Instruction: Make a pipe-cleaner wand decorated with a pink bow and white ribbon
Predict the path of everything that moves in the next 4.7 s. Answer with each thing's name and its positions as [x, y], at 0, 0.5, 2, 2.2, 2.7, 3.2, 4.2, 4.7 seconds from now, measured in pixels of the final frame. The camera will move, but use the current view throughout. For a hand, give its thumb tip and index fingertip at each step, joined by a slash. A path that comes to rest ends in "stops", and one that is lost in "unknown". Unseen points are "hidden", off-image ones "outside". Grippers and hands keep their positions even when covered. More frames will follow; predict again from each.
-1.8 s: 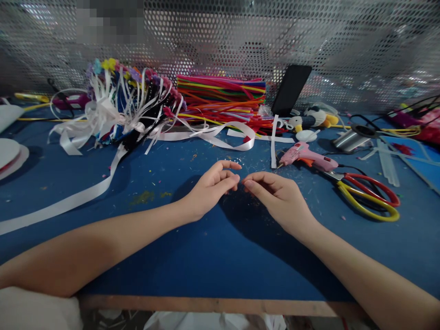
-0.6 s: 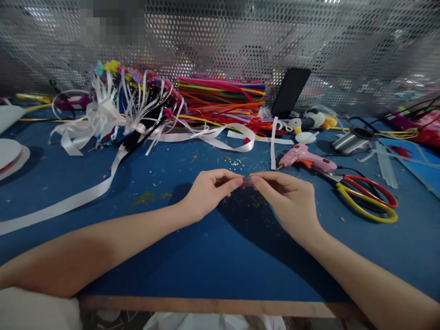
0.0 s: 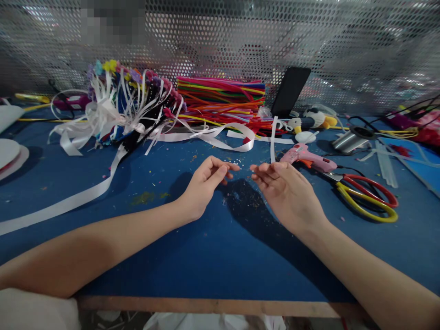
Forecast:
left hand: [229, 166]/[226, 172] [239, 175]/[235, 181] [240, 172]/[237, 177] [237, 168]/[233, 173] [240, 170]/[237, 176] [247, 180]/[237, 174] [247, 189]/[240, 173] [246, 189]/[243, 179]
right hand: [272, 163]/[275, 171] [261, 171]/[265, 181] [248, 188]/[249, 192] [250, 184]/[251, 190] [252, 176]/[248, 180] [247, 182]/[242, 183] [250, 187]/[245, 189] [255, 187]/[253, 194]

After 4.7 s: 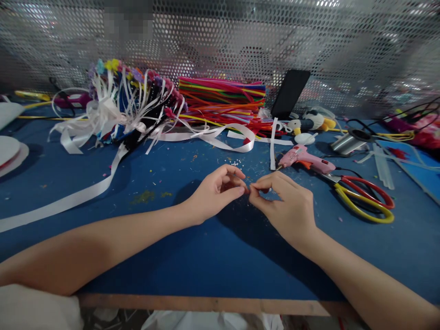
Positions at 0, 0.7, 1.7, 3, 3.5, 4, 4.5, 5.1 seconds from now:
left hand: [247, 189]/[244, 179] [246, 180]/[245, 183] [239, 173]/[236, 177] [250, 188]/[246, 193] [228, 165]/[228, 167] [230, 167]/[230, 170] [236, 173]/[236, 177] [242, 180]/[242, 180]
right hand: [256, 186]/[253, 194] [253, 183]/[247, 185] [261, 173]/[263, 182] [282, 176]/[274, 175] [258, 213]/[247, 229] [274, 201]/[258, 197] [249, 178]/[250, 174] [244, 185]/[245, 190]

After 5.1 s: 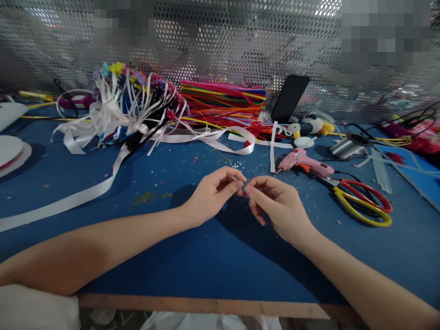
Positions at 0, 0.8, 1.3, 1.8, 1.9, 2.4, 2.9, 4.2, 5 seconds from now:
left hand: [243, 182]/[243, 182] [238, 173]/[233, 166] [248, 184]/[243, 175] [246, 187]/[244, 191] [247, 191]/[244, 195] [245, 192]/[246, 194] [244, 187]/[244, 190] [249, 187]/[249, 189] [237, 183]/[236, 188]
right hand: [245, 187]/[245, 192] [263, 193]/[253, 188] [247, 186]/[245, 188] [276, 165]/[276, 171] [269, 168]/[269, 170] [252, 183]/[254, 177] [254, 188]/[254, 181] [249, 192]/[262, 184] [261, 179]/[279, 176]

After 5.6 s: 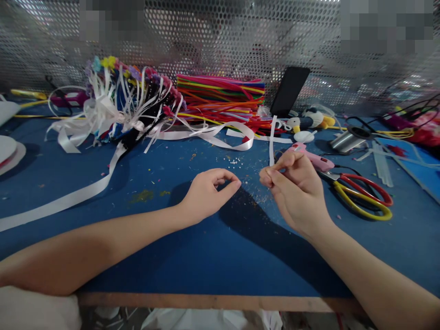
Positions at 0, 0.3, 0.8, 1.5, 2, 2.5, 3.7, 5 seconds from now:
left hand: [239, 183]/[238, 186] [233, 173]/[231, 177] [235, 174]/[218, 188] [234, 175]/[211, 184] [232, 176]/[224, 191] [244, 187]/[247, 188] [241, 186]/[242, 190] [225, 179]/[205, 185]
right hand: [268, 171]/[288, 169] [277, 164]/[294, 165] [252, 186]/[256, 199] [258, 178]/[269, 197] [265, 167]/[264, 175] [255, 177]/[261, 173] [239, 193]/[247, 182] [266, 168]/[283, 168]

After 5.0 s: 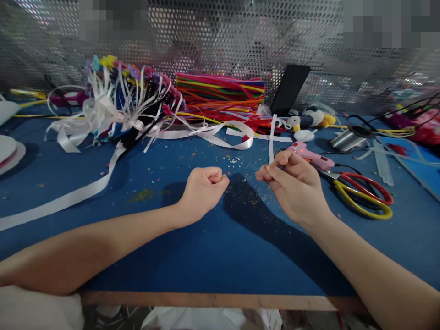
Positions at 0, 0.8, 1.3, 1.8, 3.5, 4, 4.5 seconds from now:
pink hot glue gun: [302, 153] [302, 153] [302, 153] [302, 153] [363, 134] [431, 34] [299, 135]
left hand: [225, 178]/[205, 184] [244, 193]/[247, 194] [237, 184]/[240, 186] [236, 194]/[238, 196] [238, 196]/[237, 202] stops
right hand: [266, 167]/[283, 166] [263, 168]/[278, 170] [264, 168]/[280, 168] [264, 178]/[266, 181] [325, 152]/[395, 111] [400, 68]/outside [302, 152]/[315, 155]

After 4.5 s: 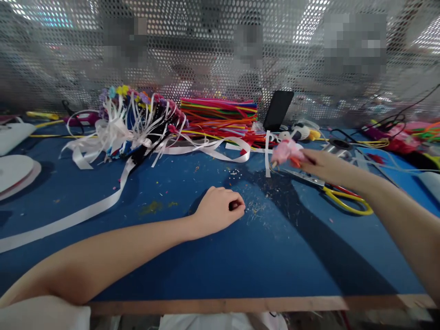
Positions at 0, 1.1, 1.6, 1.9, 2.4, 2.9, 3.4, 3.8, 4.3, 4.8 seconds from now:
pink hot glue gun: [289, 152] [275, 172] [275, 172] [275, 172] [271, 172] [284, 167] [269, 180] [261, 183] stops
scissors with red and yellow handles: [335, 194] [342, 195] [354, 212] [362, 222] stops
right hand: [294, 165]/[304, 167] [349, 174]/[347, 173] unknown

